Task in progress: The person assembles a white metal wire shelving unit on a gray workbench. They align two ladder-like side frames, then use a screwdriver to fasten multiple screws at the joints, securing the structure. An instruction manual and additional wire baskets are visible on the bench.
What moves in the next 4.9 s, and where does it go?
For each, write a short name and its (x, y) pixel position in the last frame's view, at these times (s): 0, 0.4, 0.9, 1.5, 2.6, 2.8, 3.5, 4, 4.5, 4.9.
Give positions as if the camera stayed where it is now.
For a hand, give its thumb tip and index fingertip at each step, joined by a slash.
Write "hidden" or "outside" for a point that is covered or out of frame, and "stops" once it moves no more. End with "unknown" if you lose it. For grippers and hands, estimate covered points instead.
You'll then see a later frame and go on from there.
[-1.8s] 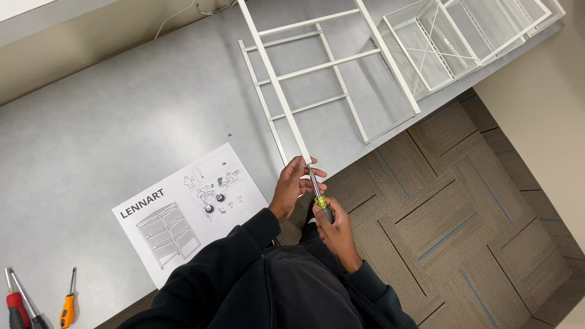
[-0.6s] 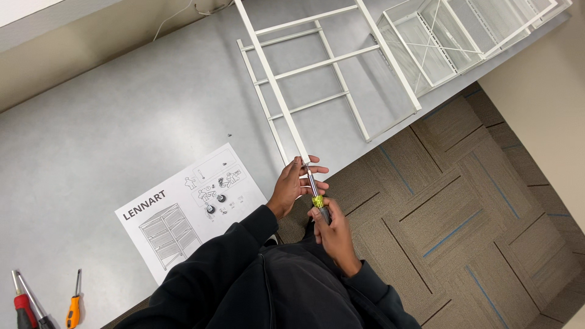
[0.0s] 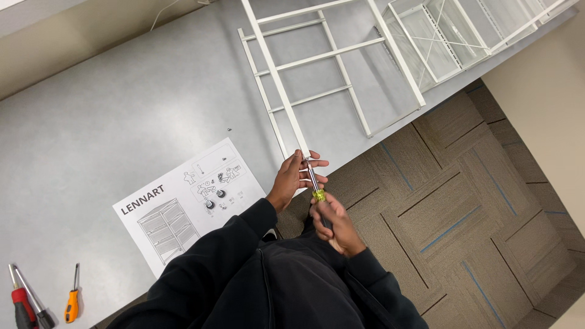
black and yellow screwdriver: (319, 195) (319, 194) (325, 193) (328, 195) (333, 138) (319, 137) (439, 92) (468, 103) (451, 137) (367, 182)
white metal shelving frame: (322, 69) (319, 67) (321, 69) (321, 71) (317, 71) (318, 70) (342, 61) (357, 51) (367, 44) (375, 43)
left hand: (298, 150)/(318, 157) (297, 151)/(317, 158) (300, 151)/(319, 160) (303, 154)/(322, 161) (278, 168)/(284, 168) (277, 168)/(280, 170) (285, 138)/(294, 152) (322, 119)/(329, 127) (341, 121)/(352, 130) (355, 117)/(375, 127)
right hand: (320, 201)/(314, 200) (324, 196)/(310, 206) (320, 202)/(331, 194) (322, 203)/(334, 194) (339, 130)/(326, 149) (323, 129)/(313, 148) (447, 83)/(433, 106) (464, 98)/(456, 110) (446, 128)/(428, 137) (362, 188)/(362, 188)

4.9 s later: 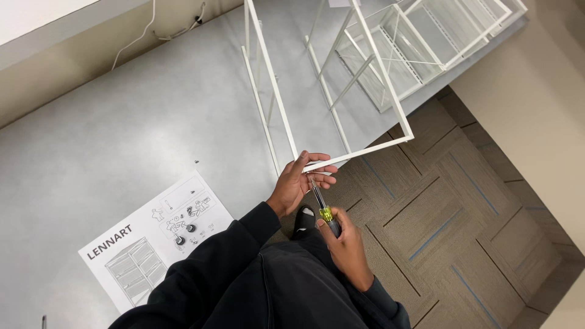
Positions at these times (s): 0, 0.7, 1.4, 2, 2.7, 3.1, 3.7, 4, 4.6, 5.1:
black and yellow screwdriver: (325, 213) (322, 210) (320, 211) (318, 212) (324, 208) (320, 210) (319, 208) (319, 206) (316, 208) (312, 212)
white metal shelving frame: (315, 82) (313, 83) (312, 88) (310, 93) (309, 96) (310, 96) (307, 95) (306, 93) (304, 94) (308, 90)
right hand: (321, 220)/(322, 219) (316, 217)/(319, 211) (317, 225)/(328, 214) (327, 218)/(318, 215) (316, 222)/(334, 212) (334, 215)/(310, 214) (328, 212)/(307, 209) (314, 214)/(319, 208) (311, 210)/(310, 208) (310, 214)/(303, 220)

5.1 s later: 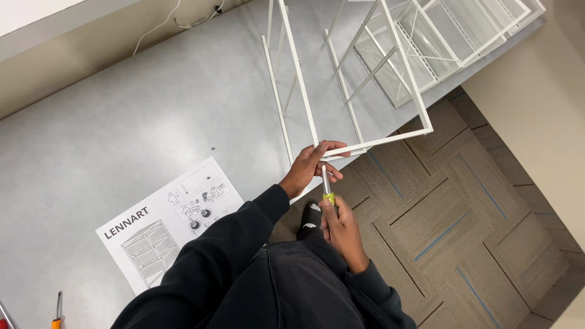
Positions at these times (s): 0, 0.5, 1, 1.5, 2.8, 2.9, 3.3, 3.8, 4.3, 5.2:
black and yellow screwdriver: (329, 198) (342, 156) (321, 110) (441, 78) (369, 132) (364, 134) (363, 147) (362, 163) (406, 110) (381, 22)
white metal shelving frame: (335, 73) (335, 70) (341, 61) (341, 63) (286, 93) (280, 95) (305, 65) (306, 69) stops
left hand: (325, 141)/(345, 145) (293, 151)/(304, 156) (278, 158)/(277, 160) (254, 143)/(268, 148) (381, 135)/(370, 122) (382, 134)/(372, 122) (385, 120)/(374, 111) (390, 123)/(380, 113) (271, 61)/(264, 49) (238, 28)/(239, 25)
right hand: (327, 200)/(319, 207) (335, 153)/(329, 156) (320, 101)/(312, 123) (446, 70)/(427, 102) (359, 146)/(364, 143) (354, 144)/(359, 143) (354, 135)/(350, 137) (355, 161)/(349, 164) (398, 104)/(385, 115) (369, 15)/(363, 30)

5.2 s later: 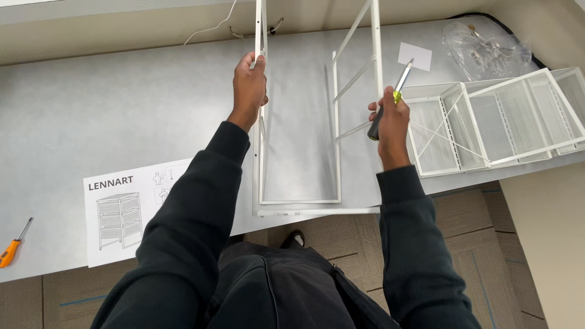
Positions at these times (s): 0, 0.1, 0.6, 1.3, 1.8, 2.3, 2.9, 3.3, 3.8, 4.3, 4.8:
black and yellow screwdriver: (394, 98) (404, 105) (428, 131) (409, 167) (392, 184) (285, 222) (211, 202) (207, 190) (203, 203) stops
white metal shelving frame: (311, 114) (313, 113) (331, 99) (341, 93) (339, 107) stops
left hand: (260, 57)/(266, 54) (262, 53)/(264, 69) (267, 45)/(267, 73) (299, 161)/(297, 162) (299, 172)/(289, 154) (292, 222)/(292, 222) (215, 205)/(207, 203) (216, 200)/(206, 186) (239, 209)/(232, 196) (262, 233)/(255, 223) (283, 237)/(281, 233)
right hand: (390, 86)/(382, 98) (399, 95)/(390, 108) (429, 124)/(410, 136) (410, 160)/(394, 165) (390, 177)/(386, 172) (291, 222)/(282, 222) (296, 238)/(294, 237) (320, 230)/(319, 224) (412, 201)/(405, 204) (435, 174)/(431, 181) (424, 173)/(423, 177)

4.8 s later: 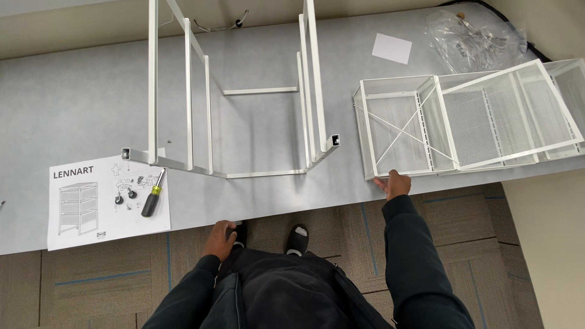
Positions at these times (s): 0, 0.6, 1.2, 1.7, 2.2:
left hand: (236, 230)/(235, 226) (241, 234)/(240, 229) (236, 245)/(236, 240) (236, 249)/(237, 244) (232, 248)/(232, 244)
right hand: (391, 170)/(394, 174) (397, 177)/(415, 185) (493, 169)/(503, 171) (511, 156)/(517, 160) (506, 154)/(515, 155)

